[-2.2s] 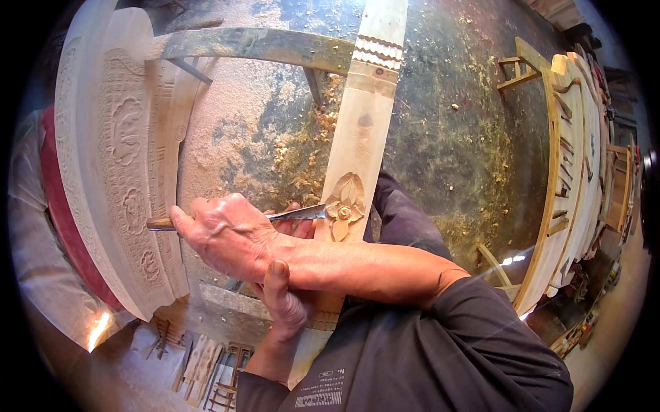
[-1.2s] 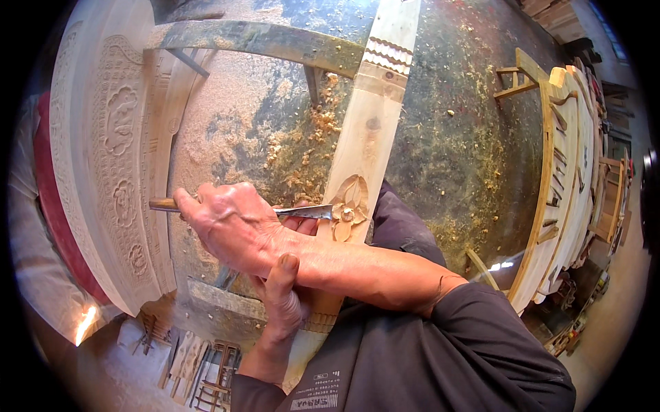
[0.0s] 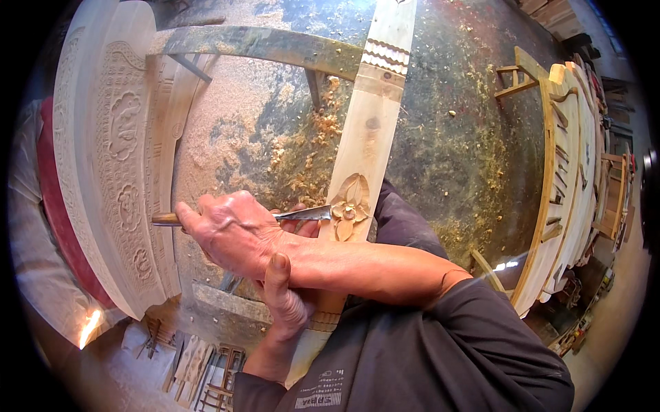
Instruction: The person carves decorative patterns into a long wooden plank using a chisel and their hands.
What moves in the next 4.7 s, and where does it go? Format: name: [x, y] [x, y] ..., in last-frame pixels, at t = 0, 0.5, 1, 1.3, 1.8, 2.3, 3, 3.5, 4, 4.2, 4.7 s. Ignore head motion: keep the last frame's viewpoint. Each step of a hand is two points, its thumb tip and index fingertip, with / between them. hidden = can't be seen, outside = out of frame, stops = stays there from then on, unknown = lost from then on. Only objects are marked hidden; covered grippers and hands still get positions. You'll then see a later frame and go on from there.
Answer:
wood-handled carving chisel: [276, 217] [279, 217] [277, 218] [278, 219] [283, 219] [274, 219] [273, 212] [261, 212] [273, 218] stops
left hand: [270, 258]/[268, 210] [277, 262]/[269, 210] [280, 266]/[258, 212] [291, 265]/[259, 212] [300, 265]/[265, 213] [307, 264]/[270, 218] [104, 241]/[140, 188] [90, 174]/[156, 140] [91, 177]/[169, 150] [89, 178]/[166, 154] [84, 182]/[158, 153]
right hand: [208, 228]/[199, 215] [209, 229]/[203, 214] [209, 234]/[201, 220] [210, 233]/[202, 218] [213, 233]/[206, 216] [209, 226]/[202, 213] [199, 219]/[193, 203] [204, 215]/[202, 206] [199, 227]/[199, 216] stops

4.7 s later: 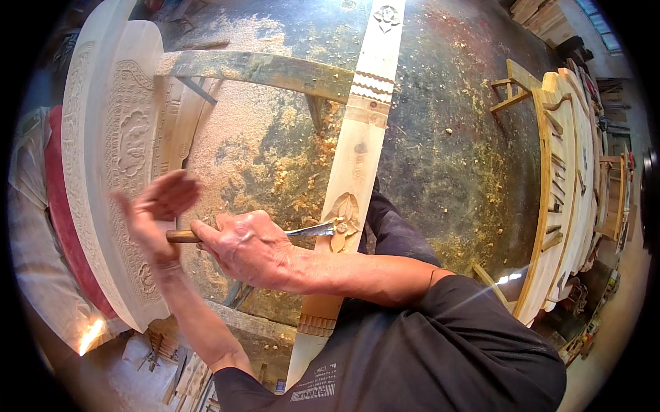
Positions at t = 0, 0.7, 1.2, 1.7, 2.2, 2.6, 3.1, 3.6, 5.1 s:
wood-handled carving chisel: [278, 234] [266, 251] [278, 224] [283, 220] [280, 220] [283, 218] [286, 217] [478, 154] [276, 150]
left hand: [105, 193]/[173, 172] [154, 280]/[192, 232] [268, 277]/[282, 210] [291, 265]/[283, 210] [292, 266]/[281, 210] [291, 256]/[284, 205] [296, 254]/[280, 207] [392, 328]/[378, 287] [330, 210]/[326, 199]
right hand: [210, 242]/[211, 231] [202, 272]/[201, 256] [215, 225]/[208, 210] [218, 219]/[215, 205] [218, 220]/[214, 206] [217, 212]/[217, 200] [222, 207]/[220, 198] [490, 126]/[476, 96] [224, 103]/[219, 128]

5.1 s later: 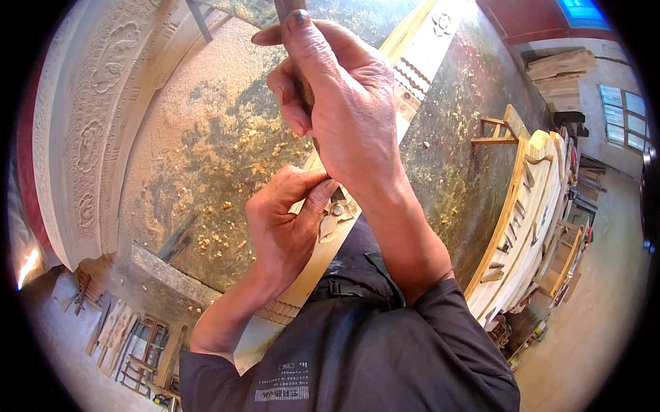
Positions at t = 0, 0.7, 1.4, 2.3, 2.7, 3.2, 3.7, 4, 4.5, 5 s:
wood-handled carving chisel: [309, 98] [311, 105] [384, 101] [263, 120] [264, 123] [262, 130] [261, 130] [263, 133] [391, 109] [450, 169]
left hand: [331, 186]/[330, 173] [329, 179]/[326, 171] [329, 238]/[316, 234] [316, 181]/[314, 175] [314, 177]/[311, 174] [312, 177]/[310, 172] [310, 177]/[310, 172] [314, 179]/[311, 175] [330, 197]/[320, 184] [357, 296]/[344, 283]
right hand: [296, 12]/[261, 41] [296, 22]/[269, 48] [394, 31]/[330, 45] [205, 63]/[203, 91] [209, 68]/[207, 97] [207, 75]/[206, 102] [208, 77]/[208, 105] [211, 80]/[209, 107] [442, 31]/[392, 28] [520, 116]/[483, 104]

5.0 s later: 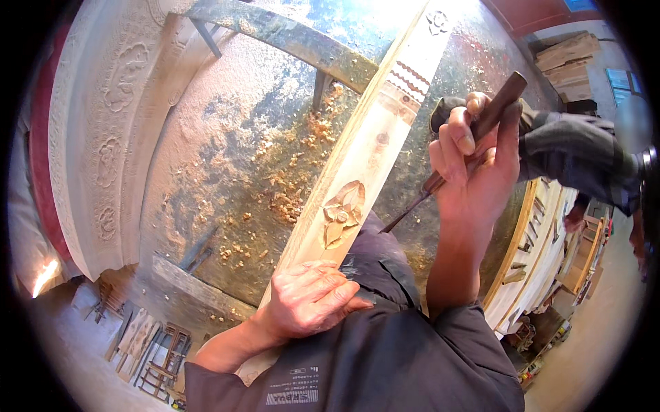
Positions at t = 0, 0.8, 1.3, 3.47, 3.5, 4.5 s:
wood-handled carving chisel: [449, 170] [317, 185] [267, 205] [263, 200] [263, 199] [273, 196]
left hand: [365, 301]/[351, 288] [281, 292]/[273, 224] [276, 269]/[269, 192] [279, 242]/[265, 191] [280, 242]/[265, 190] [293, 240]/[271, 185]
right hand: [517, 107]/[475, 100] [254, 169]/[250, 138] [190, 198]/[182, 161] [191, 188]/[188, 166] [191, 188]/[188, 166] [202, 178]/[201, 162]

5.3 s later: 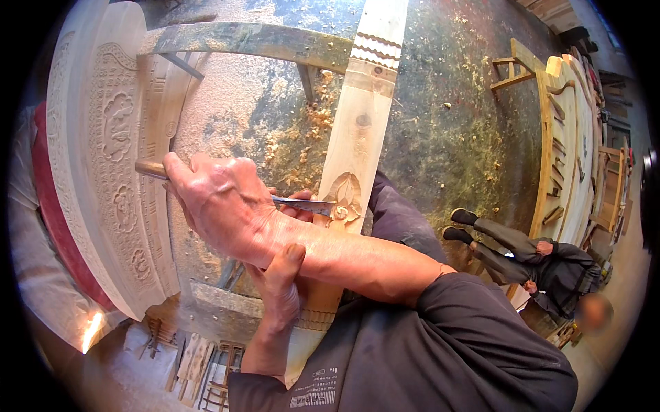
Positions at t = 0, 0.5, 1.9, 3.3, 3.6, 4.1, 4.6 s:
wood-handled carving chisel: [270, 199] [271, 192] [261, 219] [264, 212] [265, 212] [267, 211] [272, 213]
left hand: [294, 247]/[265, 189] [296, 229]/[269, 185] [258, 274]/[271, 216] [265, 275]/[253, 210] [264, 275]/[255, 209] [268, 270]/[255, 208] [274, 267]/[257, 208]
right hand: [183, 187]/[189, 175] [190, 167]/[196, 160] [194, 231]/[187, 214] [193, 225]/[185, 206] [194, 223]/[184, 202] [195, 219]/[188, 203] [200, 218]/[189, 195]

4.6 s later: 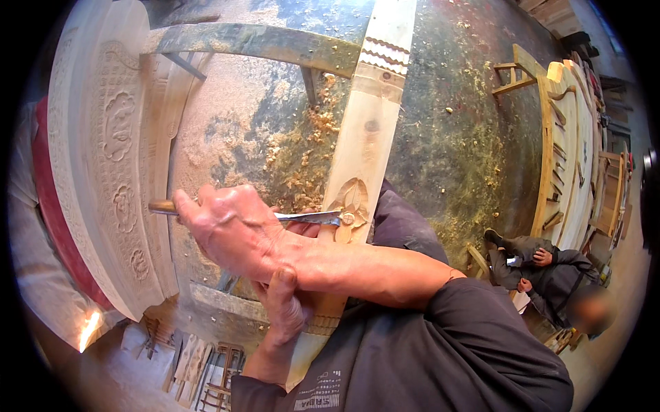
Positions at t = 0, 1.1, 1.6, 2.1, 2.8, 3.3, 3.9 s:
wood-handled carving chisel: [276, 216] [275, 227] [291, 291] [268, 237] [268, 229] [270, 226] [272, 225]
left hand: [281, 272]/[262, 212] [291, 286]/[276, 223] [306, 338]/[303, 255] [247, 309]/[278, 227] [261, 288]/[270, 215] stops
right hand: [204, 220]/[192, 197] [202, 247]/[185, 218] [259, 338]/[214, 296] [213, 278]/[183, 244] [205, 249]/[199, 234] [202, 248]/[199, 234] [202, 244]/[185, 216]

